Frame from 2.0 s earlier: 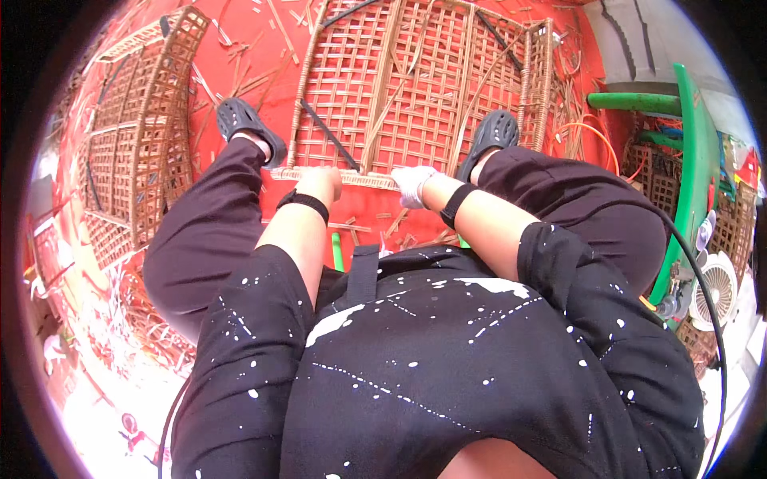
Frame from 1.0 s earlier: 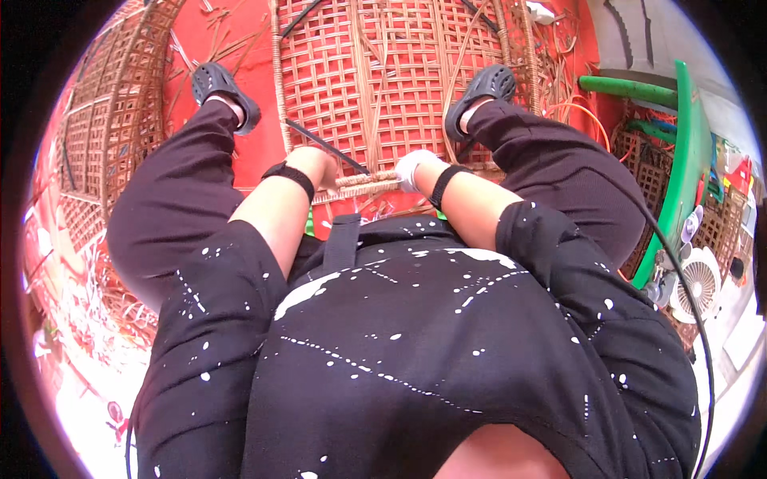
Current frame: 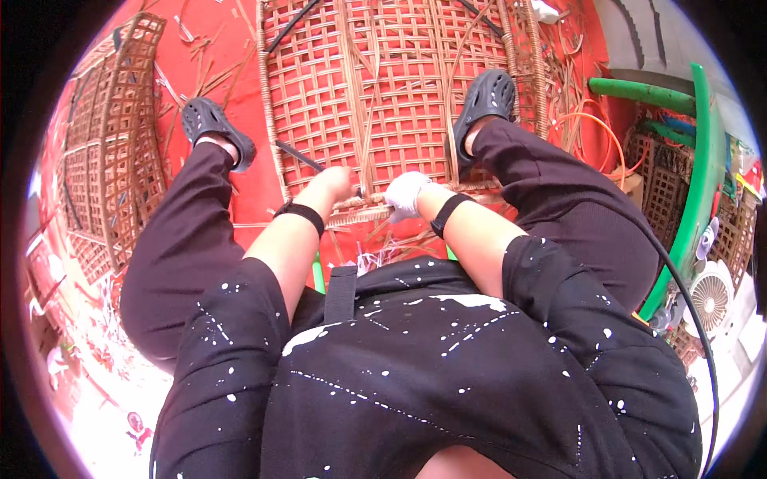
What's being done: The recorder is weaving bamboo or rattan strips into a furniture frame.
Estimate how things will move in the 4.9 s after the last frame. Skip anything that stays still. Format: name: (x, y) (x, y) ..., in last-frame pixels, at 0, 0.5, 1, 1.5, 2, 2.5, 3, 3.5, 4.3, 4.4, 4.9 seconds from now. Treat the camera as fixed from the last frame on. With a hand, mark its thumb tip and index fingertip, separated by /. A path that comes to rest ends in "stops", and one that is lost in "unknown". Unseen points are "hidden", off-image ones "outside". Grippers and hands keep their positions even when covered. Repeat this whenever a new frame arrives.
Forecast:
long flat rattan strip: (376, 66) (374, 91) (382, 96) (389, 81) (362, 58) (343, 48) (339, 56) (336, 56) (338, 57) (341, 54) (335, 56)
left hand: (353, 187)/(348, 180) (383, 184)/(382, 190) (344, 169)/(348, 175) (337, 155)/(338, 166) (347, 149)/(352, 158) (350, 131)/(350, 140) (363, 161)/(354, 165) (349, 155)/(347, 167) (351, 158)/(348, 165) (352, 157)/(350, 165) (359, 161)/(357, 165)
right hand: (397, 222)/(399, 208) (388, 232)/(395, 214) (366, 219)/(383, 205) (348, 200)/(363, 188) (366, 206)/(384, 189) (348, 167)/(355, 171) (343, 125)/(352, 139) (357, 118)/(371, 120) (351, 132)/(353, 136) (350, 133)/(351, 136) (366, 151)/(364, 143)

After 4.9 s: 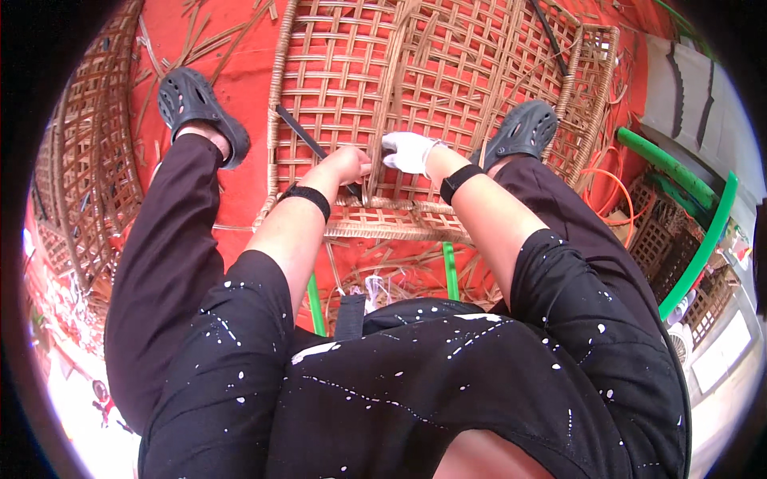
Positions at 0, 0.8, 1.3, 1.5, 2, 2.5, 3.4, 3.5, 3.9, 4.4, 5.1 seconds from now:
long flat rattan strip: (398, 60) (401, 73) (477, 170) (643, 120) (399, 60) (397, 61) (391, 61) (393, 65) (398, 67) (389, 105) (395, 95)
left hand: (373, 168)/(370, 171) (379, 191)/(386, 184) (384, 200)/(376, 190) (373, 200)/(360, 202) (370, 167)/(356, 187) (355, 184)/(341, 190) (368, 109)/(370, 133) (369, 111)/(371, 135) (378, 113)/(380, 139) (383, 136)/(364, 132) (376, 188)/(381, 186)
right hand: (385, 160)/(381, 148) (398, 214)/(404, 207) (557, 198)/(562, 180) (719, 138)/(721, 106) (508, 31)/(512, 4) (374, 164)/(375, 160) (374, 187)/(372, 171) (375, 190)/(375, 170) (381, 189)/(382, 163) (383, 190)/(391, 189) (348, 163)/(367, 178)

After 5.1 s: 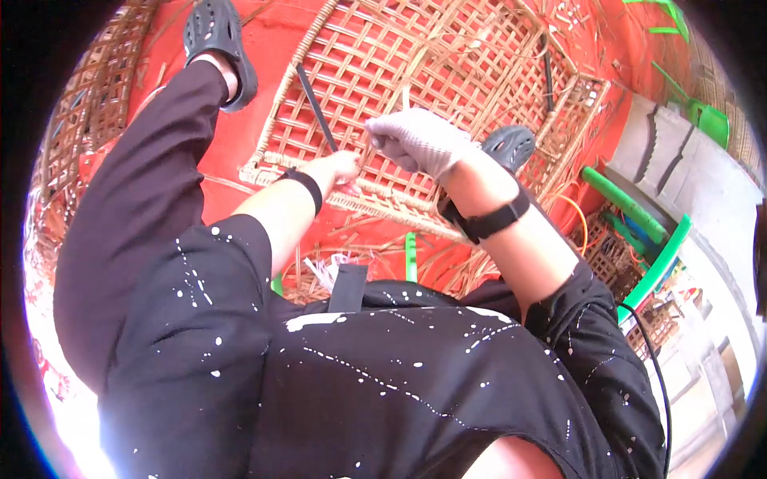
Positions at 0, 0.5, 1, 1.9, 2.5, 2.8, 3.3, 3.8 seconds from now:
long flat rattan strip: (407, 86) (369, 67) (455, 81) (397, 135) (389, 112) (423, 148) (389, 86) (521, 34)
left hand: (355, 172)/(360, 171) (365, 167)/(360, 171) (360, 164)/(363, 169) (354, 160)/(354, 170) (358, 166)/(357, 173) (364, 170)/(361, 173) (370, 170)/(364, 176) (369, 157)/(366, 168)
right hand: (367, 127)/(379, 145) outside/(409, 21) (371, 151)/(371, 144) (362, 157)/(356, 150) (367, 168)/(369, 163) (371, 171)/(373, 178) (379, 97)/(379, 116) unknown

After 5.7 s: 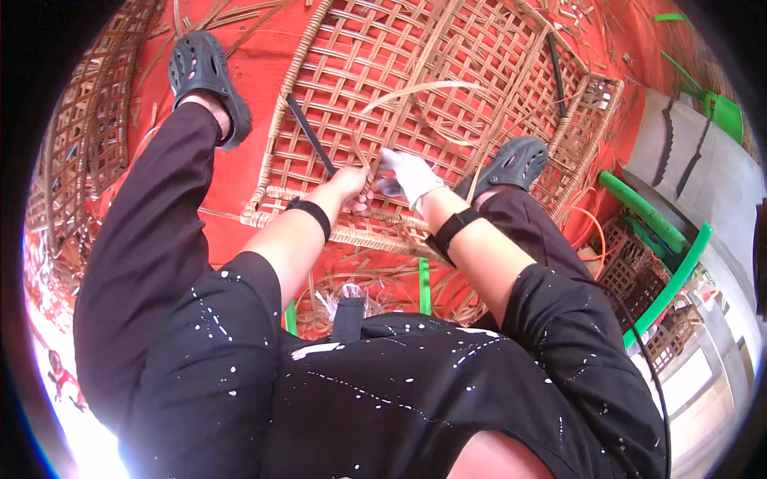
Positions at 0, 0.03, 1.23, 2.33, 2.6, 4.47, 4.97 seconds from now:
long flat rattan strip: (419, 87) (422, 89) (434, 95) (419, 80) (412, 82) (633, 272) (338, 95)
left hand: (368, 169)/(374, 187) (368, 170)/(373, 188) (373, 162)/(381, 176) (381, 172)/(379, 171) (376, 177)/(374, 179) (378, 171)/(374, 172) (375, 154)/(379, 170)
right hand: (388, 144)/(385, 162) (387, 144)/(379, 160) (451, 61)/(456, 62) (388, 188)/(403, 198) (388, 179)/(402, 192) unknown

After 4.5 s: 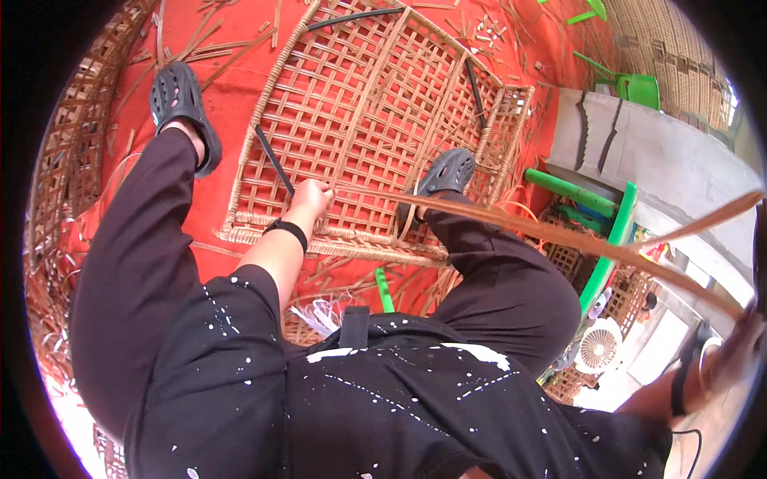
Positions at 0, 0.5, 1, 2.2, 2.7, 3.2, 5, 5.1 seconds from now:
long flat rattan strip: (575, 239) (301, 126) (328, 69) (340, 114) (356, 128) (419, 92) (371, 119) (370, 121)
left hand: (336, 194)/(331, 196) (332, 179)/(336, 193) (330, 187)/(335, 200) (339, 176)/(342, 185) (347, 184)/(346, 191) (338, 172)/(338, 180) (340, 164)/(342, 174) (345, 162)/(346, 173)

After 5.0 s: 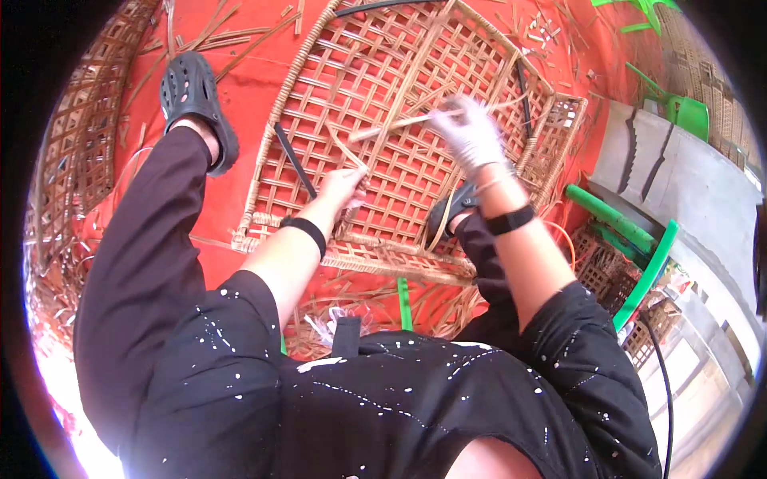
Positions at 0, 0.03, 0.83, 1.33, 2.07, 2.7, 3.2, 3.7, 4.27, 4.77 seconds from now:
long flat rattan strip: (401, 122) (401, 123) (450, 148) (446, 155) (499, 76) (331, 47) (432, 87) (539, 56) (330, 110) (403, 76)
left hand: (366, 166)/(367, 177) (371, 165)/(372, 177) (370, 168)/(374, 177) (370, 176)/(369, 173) (379, 176)/(370, 171) (372, 165)/(377, 175) (379, 169)/(366, 167) (372, 159)/(368, 173) (365, 155)/(373, 167) (374, 163)/(380, 172)
right hand: (449, 109)/(462, 93) (429, 137)/(434, 122) (377, 170)/(380, 172) (383, 174)/(392, 180) (667, 78)/(636, 47) (386, 137)/(379, 146) (454, 52)/(462, 43) (620, 67)/(642, 47) (378, 132)/(372, 142) (375, 164)/(379, 168)

